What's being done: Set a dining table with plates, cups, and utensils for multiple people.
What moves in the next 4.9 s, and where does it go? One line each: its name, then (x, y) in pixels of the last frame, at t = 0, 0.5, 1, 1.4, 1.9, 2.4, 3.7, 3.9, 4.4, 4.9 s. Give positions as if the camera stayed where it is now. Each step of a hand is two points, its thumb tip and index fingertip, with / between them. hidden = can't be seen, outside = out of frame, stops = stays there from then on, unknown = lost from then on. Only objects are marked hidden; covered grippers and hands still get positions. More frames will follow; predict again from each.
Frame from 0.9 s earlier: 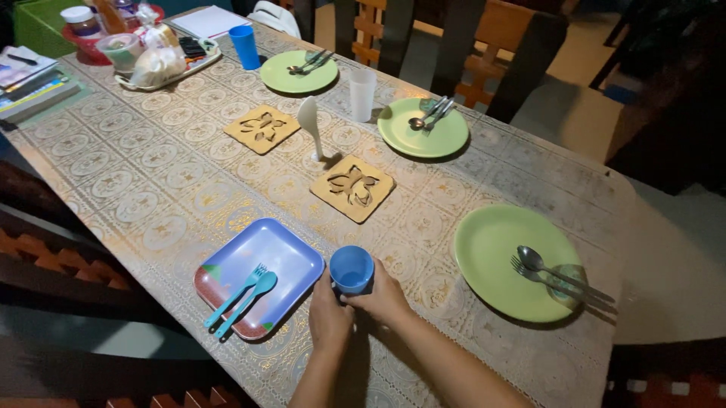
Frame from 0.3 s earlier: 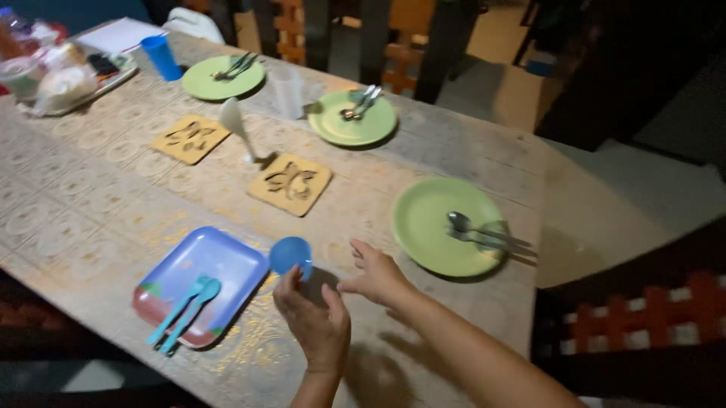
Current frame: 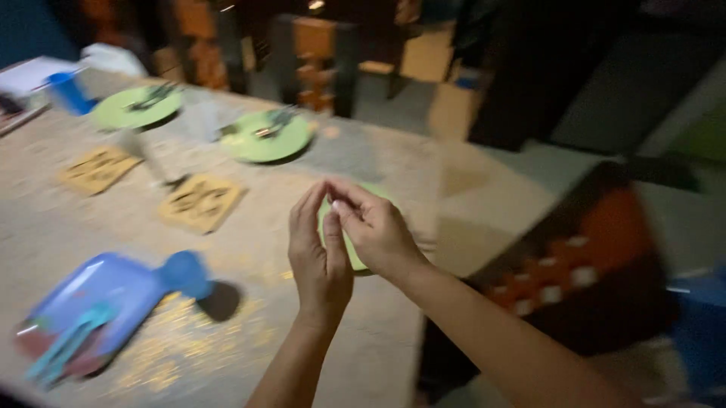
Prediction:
frosted white plastic cup: hidden hidden hidden outside outside outside (281, 120) (255, 152) (238, 203) (233, 207)
left hand: (329, 208)/(320, 182) outside outside outside outside outside (298, 120)/(288, 116) (277, 151)/(261, 147) (256, 200)/(231, 216) (254, 204)/(227, 228)
right hand: (340, 205)/(327, 181) outside outside outside outside outside (301, 151)/(282, 123) (271, 172)/(253, 152) (253, 209)/(232, 195) (249, 210)/(229, 197)

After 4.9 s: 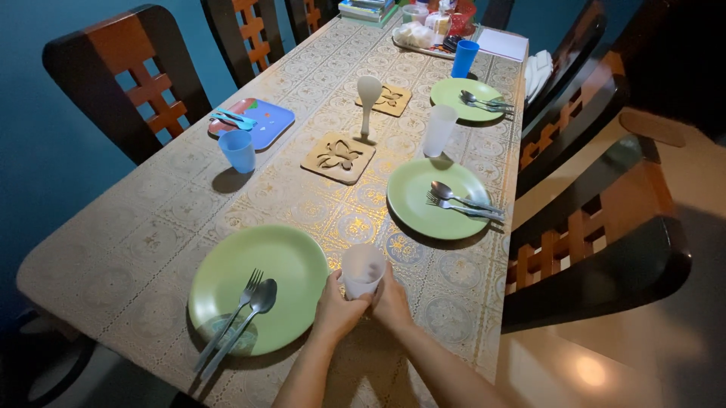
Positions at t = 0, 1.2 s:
frosted white plastic cup: (363, 271) (352, 229)
left hand: (368, 296)/(337, 269) (353, 251)/(334, 215)
right hand: (364, 291)/(377, 262) (342, 253)/(365, 223)

